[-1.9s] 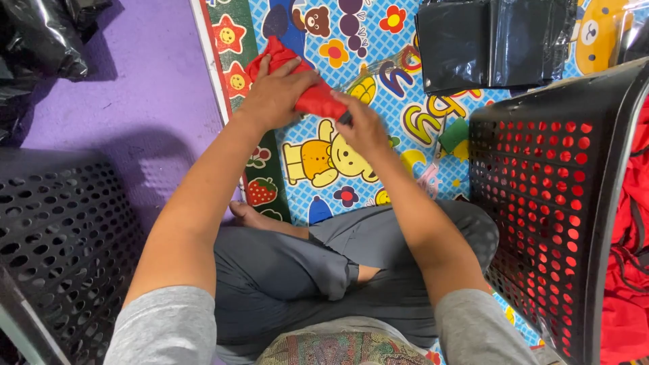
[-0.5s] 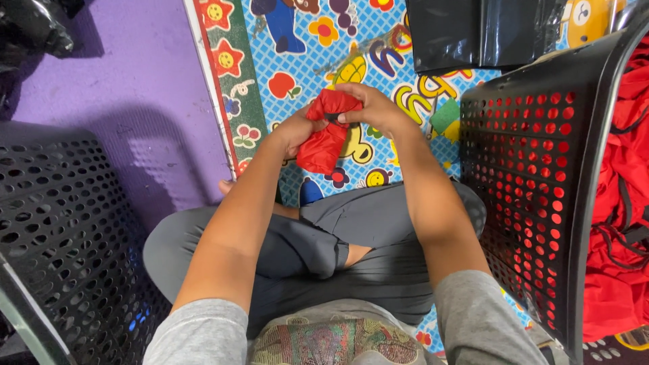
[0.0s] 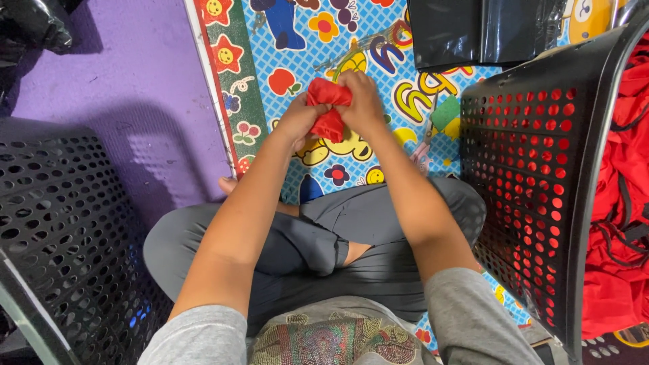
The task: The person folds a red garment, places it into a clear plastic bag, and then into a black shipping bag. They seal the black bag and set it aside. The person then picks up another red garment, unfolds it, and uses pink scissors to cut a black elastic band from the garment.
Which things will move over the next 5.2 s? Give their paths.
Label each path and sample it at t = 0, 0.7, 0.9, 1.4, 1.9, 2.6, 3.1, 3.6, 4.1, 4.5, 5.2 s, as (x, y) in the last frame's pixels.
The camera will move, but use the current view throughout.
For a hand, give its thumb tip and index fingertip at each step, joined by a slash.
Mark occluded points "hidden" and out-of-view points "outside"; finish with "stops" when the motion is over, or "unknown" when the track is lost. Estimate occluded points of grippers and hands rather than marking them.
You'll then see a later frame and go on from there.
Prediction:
red garment: (328, 106) (320, 103) (320, 92) (325, 78) (319, 80) (303, 79) (315, 81) (309, 78) (314, 82) (315, 77) (311, 75)
left hand: (336, 105)/(324, 96) (317, 105)/(312, 85) (316, 89)/(301, 69) (305, 79)/(312, 68) (309, 76)/(305, 72) (291, 86)/(275, 70) (328, 84)/(330, 70) (330, 78)/(328, 63) (322, 89)/(329, 65) (319, 83)/(320, 58) (319, 83)/(318, 59)
right hand: (331, 103)/(337, 88) (318, 118)/(327, 83) (318, 103)/(334, 80) (318, 92)/(344, 79) (305, 101)/(332, 83) (297, 94)/(315, 80) (315, 95)/(321, 87) (319, 116)/(326, 72) (319, 104)/(323, 66) outside outside

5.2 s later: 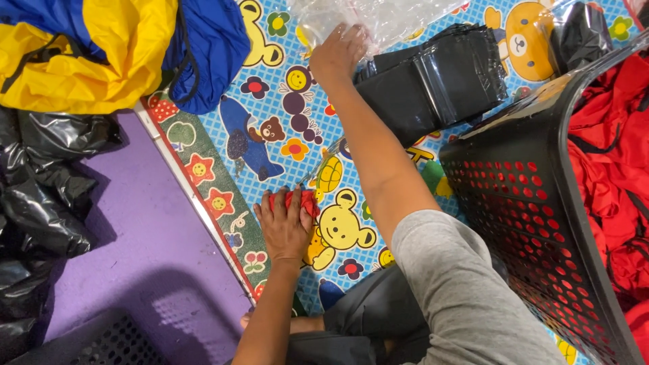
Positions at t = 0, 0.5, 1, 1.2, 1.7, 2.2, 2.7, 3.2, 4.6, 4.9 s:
red garment: (294, 204) (297, 203) (297, 204) (296, 204) (297, 217) (314, 238) (313, 243) (315, 245) (332, 234) (333, 231)
clear plastic bag: hidden hidden hidden hidden (290, 141) (316, 235) (316, 245) (317, 249) (319, 226) (316, 229)
left hand: (304, 208)/(296, 188) (305, 209)/(298, 189) (305, 208)/(298, 189) (305, 208)/(298, 189) (308, 221)/(300, 203) (314, 246)/(297, 220) (321, 261)/(299, 234) (319, 251)/(301, 232) (303, 224)/(302, 224) (297, 227)/(298, 226)
right hand: (321, 41)/(344, 21) (327, 29)/(348, 16) (327, 50)/(334, 29) (321, 47)/(327, 42) (290, 178)/(290, 180) (316, 239)/(319, 221) (314, 252)/(316, 232) (316, 248)/(326, 222) (323, 231)/(337, 215) (323, 230)/(337, 210)

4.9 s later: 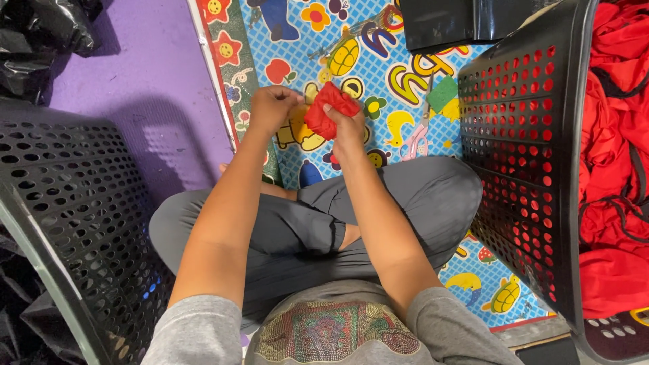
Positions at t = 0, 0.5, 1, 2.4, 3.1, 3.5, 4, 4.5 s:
red garment: (331, 109) (338, 105) (337, 100) (336, 107) (329, 124) (337, 103) (321, 105) (331, 105)
clear plastic bag: (315, 103) (317, 109) (319, 108) (315, 100) (320, 102) (315, 69) (298, 74) (301, 75)
left hand: (298, 97)/(299, 97) (308, 126)/(312, 99) (307, 102)/(309, 96) (316, 112)/(310, 90) (315, 98)/(317, 98) (327, 100)/(329, 98) (320, 107)/(257, 92) (310, 105)/(294, 101)
right hand: (321, 103)/(341, 92) (334, 96)/(346, 89) (337, 93)/(343, 84) (328, 103)/(341, 88) (315, 129)/(322, 111) (325, 95)/(331, 90) (317, 100)/(323, 93) (316, 96)/(334, 91)

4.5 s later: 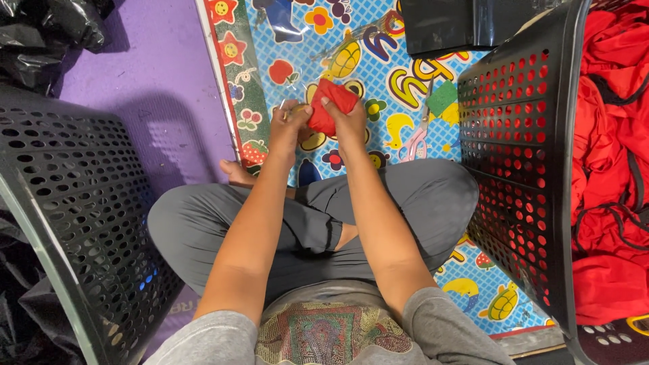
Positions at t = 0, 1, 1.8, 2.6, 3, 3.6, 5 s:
red garment: (331, 105) (330, 105) (314, 90) (295, 94) (299, 94) (301, 94) (291, 98)
clear plastic bag: (302, 76) (312, 85) (306, 76) (294, 84) (300, 86) (301, 87) (293, 92)
left hand: (310, 106)/(295, 101) (299, 100)/(303, 106) (317, 103)/(305, 94) (294, 91)/(288, 87) (288, 86)/(286, 86) (261, 84)/(264, 81) (285, 99)/(245, 98)
right hand: (315, 96)/(333, 92) (323, 98)/(343, 93) (318, 91)/(325, 85) (302, 99)/(312, 84) (303, 97)/(317, 91) (310, 97)/(319, 87) (298, 102)/(305, 104)

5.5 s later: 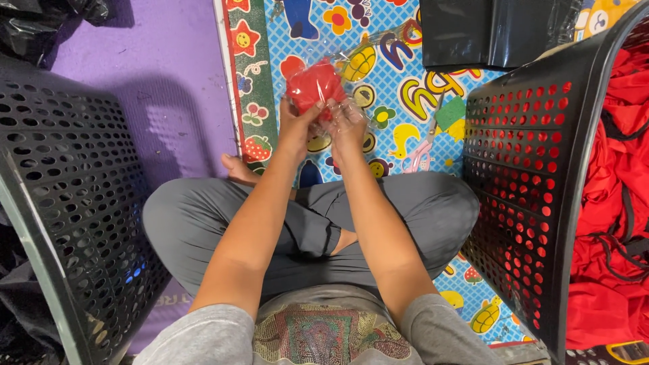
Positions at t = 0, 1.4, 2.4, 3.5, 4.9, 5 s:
red garment: (314, 89) (294, 114) (315, 114) (310, 110) stops
clear plastic bag: (322, 86) (311, 109) (328, 99) (318, 103) stops
left hand: (325, 98)/(298, 87) (266, 81)/(268, 88) (317, 106)/(313, 80) (315, 131)/(317, 91) (298, 131)/(307, 101) (298, 133)/(305, 103)
right hand: (330, 94)/(330, 93) (312, 108)/(318, 101) (336, 126)/(336, 108) (321, 135)/(316, 109) (319, 144)/(316, 111) (316, 141)/(311, 113)

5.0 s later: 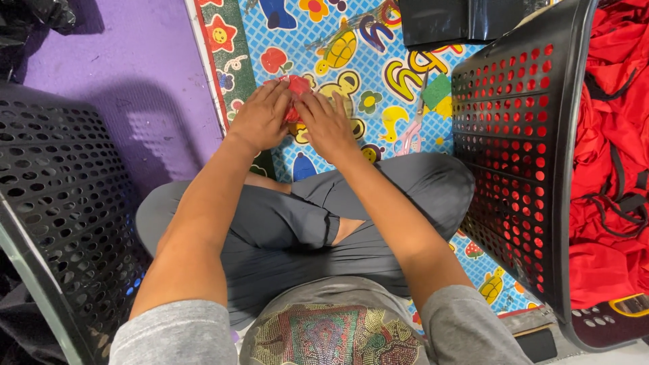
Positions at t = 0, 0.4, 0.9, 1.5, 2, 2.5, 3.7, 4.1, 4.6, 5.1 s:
red garment: (294, 98) (294, 99) (281, 71) (273, 65) (279, 75) (276, 74) (323, 105) (320, 103) (312, 111) (312, 111)
clear plastic bag: (299, 94) (297, 96) (293, 66) (296, 46) (289, 46) (277, 44) (321, 82) (324, 83) (322, 92) (323, 92)
left hand: (286, 126)/(290, 95) (290, 124)/(289, 96) (283, 71)/(275, 79) (265, 61)/(248, 45) (269, 76)/(256, 67) (283, 76)/(271, 79) (306, 111)/(316, 100) (325, 146)/(328, 94) (302, 128)/(318, 107) (300, 133)/(318, 108)
right hand: (305, 132)/(296, 103) (310, 110)/(300, 96) (295, 74)/(290, 62) (281, 96)/(277, 61) (277, 108)/(273, 68) (284, 98)/(279, 67) (321, 96)/(331, 103) (324, 92)/(328, 97) (351, 76)/(350, 93) (376, 65)/(382, 65)

